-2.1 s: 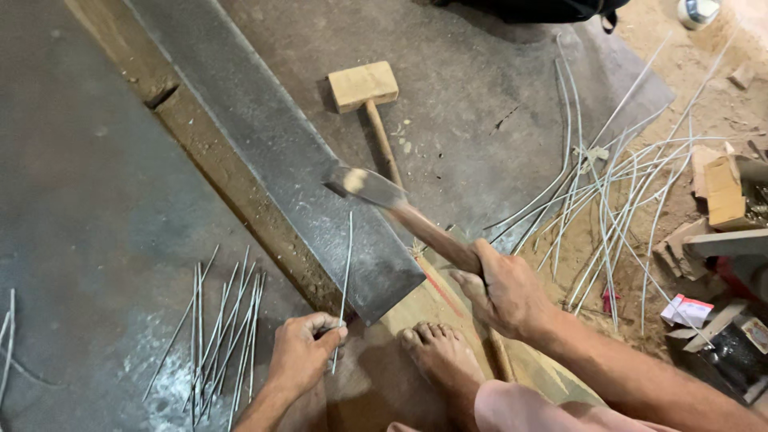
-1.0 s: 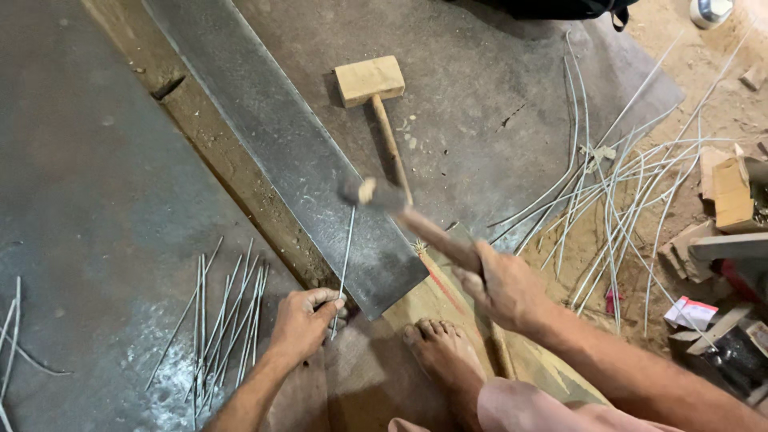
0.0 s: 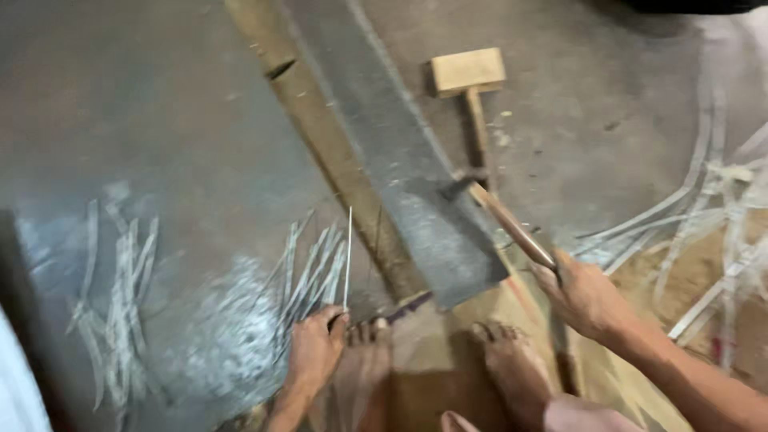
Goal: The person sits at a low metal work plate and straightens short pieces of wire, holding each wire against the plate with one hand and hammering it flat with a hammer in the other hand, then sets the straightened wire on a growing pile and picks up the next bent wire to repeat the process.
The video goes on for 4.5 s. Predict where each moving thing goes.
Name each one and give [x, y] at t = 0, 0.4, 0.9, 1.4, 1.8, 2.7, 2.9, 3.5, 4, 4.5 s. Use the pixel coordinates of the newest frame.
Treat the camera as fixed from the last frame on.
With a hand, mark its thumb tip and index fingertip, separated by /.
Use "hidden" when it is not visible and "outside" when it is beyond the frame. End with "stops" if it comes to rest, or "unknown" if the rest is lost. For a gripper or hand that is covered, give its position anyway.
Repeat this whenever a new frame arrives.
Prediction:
metal hammer with wooden handle: [506, 221] [513, 231] [513, 235] [502, 239] [529, 210] [513, 225] [519, 235] [497, 260] [494, 247] [515, 254]
short metal wire: hidden hidden hidden [110, 276] [389, 240] [421, 243] [413, 252] [420, 251] [424, 242] [419, 254]
left hand: [345, 315]/[343, 308] [206, 337]/[201, 336] [143, 331]/[121, 331] [153, 297]/[150, 294] [364, 288]/[361, 276] [386, 302]/[383, 293] [378, 301]/[377, 294] [389, 289]/[391, 283] [394, 275]/[395, 274] [377, 298]/[384, 288]
right hand: [538, 271]/[552, 268] [536, 278]/[551, 273] [532, 275]/[546, 274] [532, 289]/[552, 283] [555, 271]/[566, 279] [553, 283]/[576, 278] [556, 285]/[577, 268] [548, 301]/[570, 291] [547, 303]/[571, 294] [561, 303]/[571, 278]

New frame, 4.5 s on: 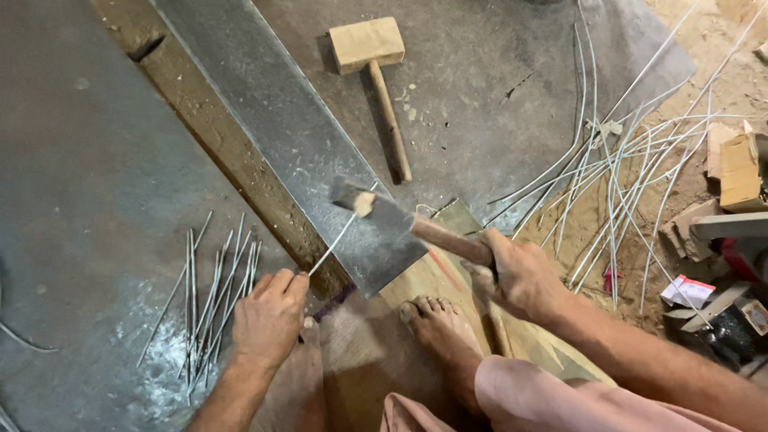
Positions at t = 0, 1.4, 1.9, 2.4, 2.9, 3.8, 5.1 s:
metal hammer with wooden handle: [426, 229] [376, 208] [400, 152] [415, 179] [429, 189] [426, 200] [423, 237]
short metal wire: [335, 242] [381, 279] [389, 246] [345, 241] [345, 246] [344, 245] hidden
left hand: [295, 295]/[301, 284] [340, 294]/[347, 277] [384, 313]/[380, 290] [341, 292]/[341, 283] [340, 296]/[340, 290] [342, 297]/[343, 294] outside
right hand: [471, 270]/[478, 245] [425, 285]/[433, 260] [389, 254]/[401, 245] [452, 242]/[460, 242] [468, 255]/[484, 246] [446, 236]/[466, 217] [454, 278]/[472, 272]

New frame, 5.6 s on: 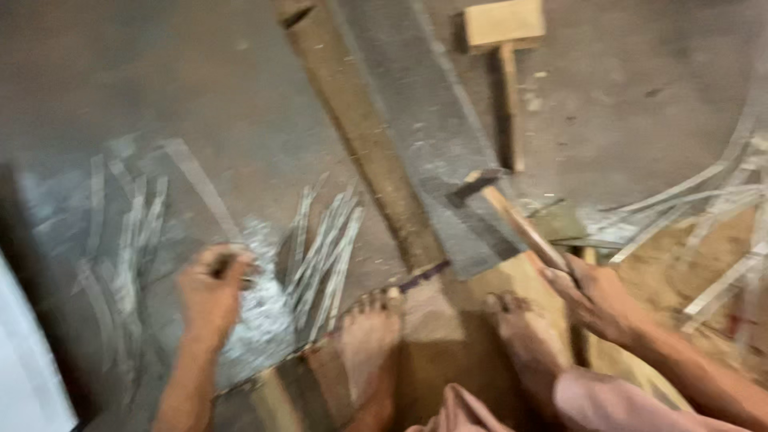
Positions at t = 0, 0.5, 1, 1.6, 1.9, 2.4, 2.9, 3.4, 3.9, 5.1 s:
metal hammer with wooden handle: [514, 217] [562, 180] [549, 200] [547, 198] [525, 218] [491, 189] [539, 134] [550, 175] [566, 190] [532, 224]
short metal wire: [211, 200] [443, 224] [437, 225] [450, 213] [451, 212] [514, 268] [498, 233] [446, 232] [449, 231] [457, 213]
left hand: [246, 259]/[247, 256] [419, 262]/[420, 251] [413, 263]/[414, 254] [422, 247]/[426, 238] [426, 242]/[427, 235] [484, 271]/[500, 253] [477, 300]/[479, 293] [429, 279]/[425, 270] [430, 279]/[425, 271] [438, 256]/[438, 250]
right hand: [544, 271]/[552, 264] [603, 248]/[627, 251] [584, 254]/[608, 243] [582, 259]/[609, 252] [579, 275]/[601, 264] [524, 286]/[524, 252] [508, 237]/[517, 231] [592, 249]/[604, 239] [597, 256]/[610, 244] [586, 273]/[598, 264]

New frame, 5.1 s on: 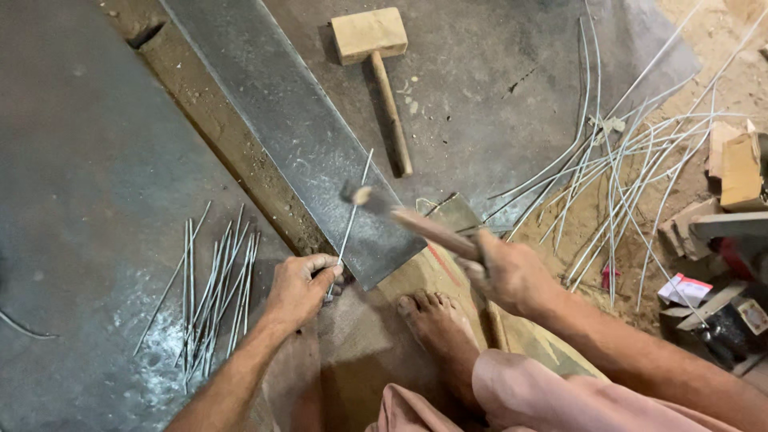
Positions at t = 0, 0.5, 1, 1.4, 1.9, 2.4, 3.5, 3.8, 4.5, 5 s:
metal hammer with wooden handle: [419, 223] [415, 225] [433, 183] [416, 193] [427, 190] [427, 237] [440, 232] [447, 195] [436, 195] [429, 215]
short metal wire: [350, 223] [354, 219] [349, 244] [347, 247] [347, 236] [308, 221] hidden hidden hidden hidden
short metal wire: hidden hidden hidden hidden hidden hidden outside [204, 243] [324, 239] [325, 238]
left hand: [337, 269]/[338, 262] [341, 271]/[340, 265] [340, 295]/[339, 292] [338, 296]/[336, 292] [341, 275]/[341, 273] [309, 272]/[308, 270] outside [193, 295]/[188, 288] [286, 273]/[292, 266] [301, 266]/[300, 268]
right hand: [469, 262]/[479, 251] [466, 268]/[481, 260] [468, 229]/[483, 217] [457, 237]/[479, 233] [463, 237]/[483, 228] [468, 273]/[478, 244] [460, 260]/[472, 256] [474, 247]/[479, 241] [475, 247]/[495, 244] [472, 258]/[490, 247]

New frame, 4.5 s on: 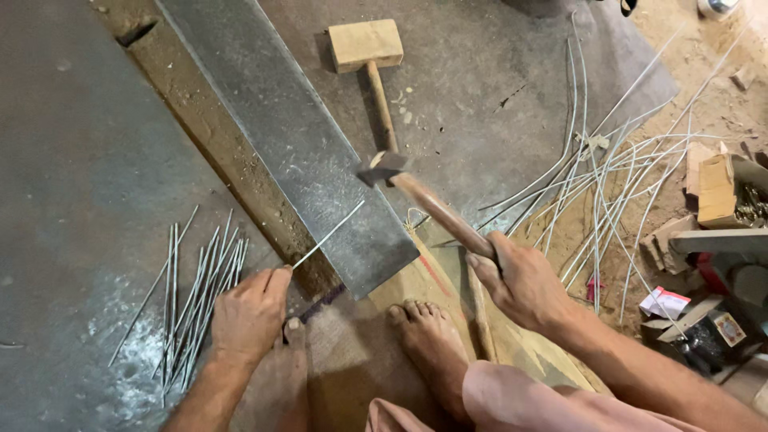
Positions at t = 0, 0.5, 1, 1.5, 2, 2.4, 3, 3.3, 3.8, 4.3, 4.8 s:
metal hammer with wooden handle: [432, 205] [425, 226] [409, 232] [419, 213] [398, 250] [379, 203] [401, 153] [433, 179] [415, 218] [429, 229] [393, 184]
short metal wire: [317, 247] [319, 246] [331, 233] [328, 237] [340, 221] [381, 277] [384, 236] [341, 234] [338, 241] stops
left hand: [277, 282]/[283, 275] [293, 275]/[292, 276] [303, 265]/[300, 266] [299, 271]/[293, 274] [316, 264]/[311, 256] [349, 287]/[353, 278] [368, 309]/[371, 296] [333, 289]/[332, 279] [334, 291]/[332, 283] [333, 291]/[334, 287] [334, 291]/[337, 289]
right hand: [470, 259]/[489, 256] [466, 269]/[484, 258] [454, 280]/[470, 266] [464, 257]/[482, 248] [440, 282]/[464, 268] [413, 296]/[419, 275] [376, 250]/[383, 241] [446, 237]/[451, 238] [457, 274]/[468, 267] [446, 255]/[459, 244] [433, 230]/[455, 227]

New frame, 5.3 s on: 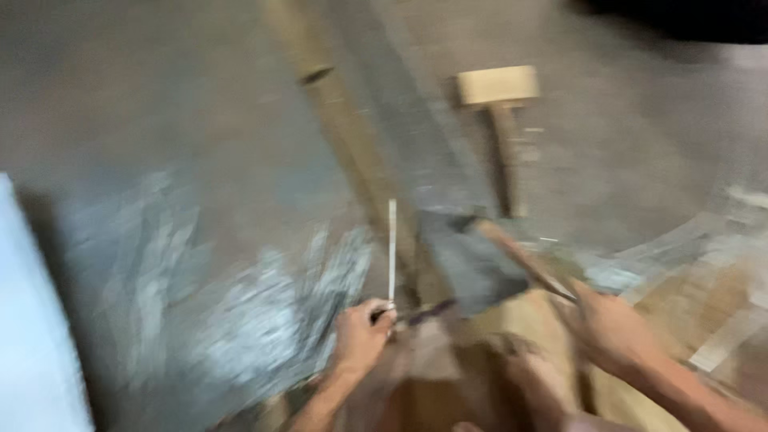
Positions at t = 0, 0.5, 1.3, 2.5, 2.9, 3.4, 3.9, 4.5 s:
metal hammer with wooden handle: [518, 254] [523, 264] [520, 268] [546, 260] [546, 263] [542, 263] [573, 227] [556, 225]
short metal wire: hidden hidden hidden hidden hidden [160, 325] [434, 247] [432, 249]
left hand: [393, 315]/[390, 308] [152, 350]/[127, 352] [192, 317]/[198, 314] [154, 365]/[135, 377] [160, 379]/[148, 373] [167, 345]/[171, 339] [400, 282]/[404, 274] [400, 286]/[406, 272]
right hand: [566, 307]/[576, 303] [539, 293]/[552, 288] [555, 318]/[562, 304] [562, 302]/[562, 306] [562, 303]/[564, 313] [570, 313]/[573, 307] [611, 291]/[632, 299] [585, 280]/[602, 276]

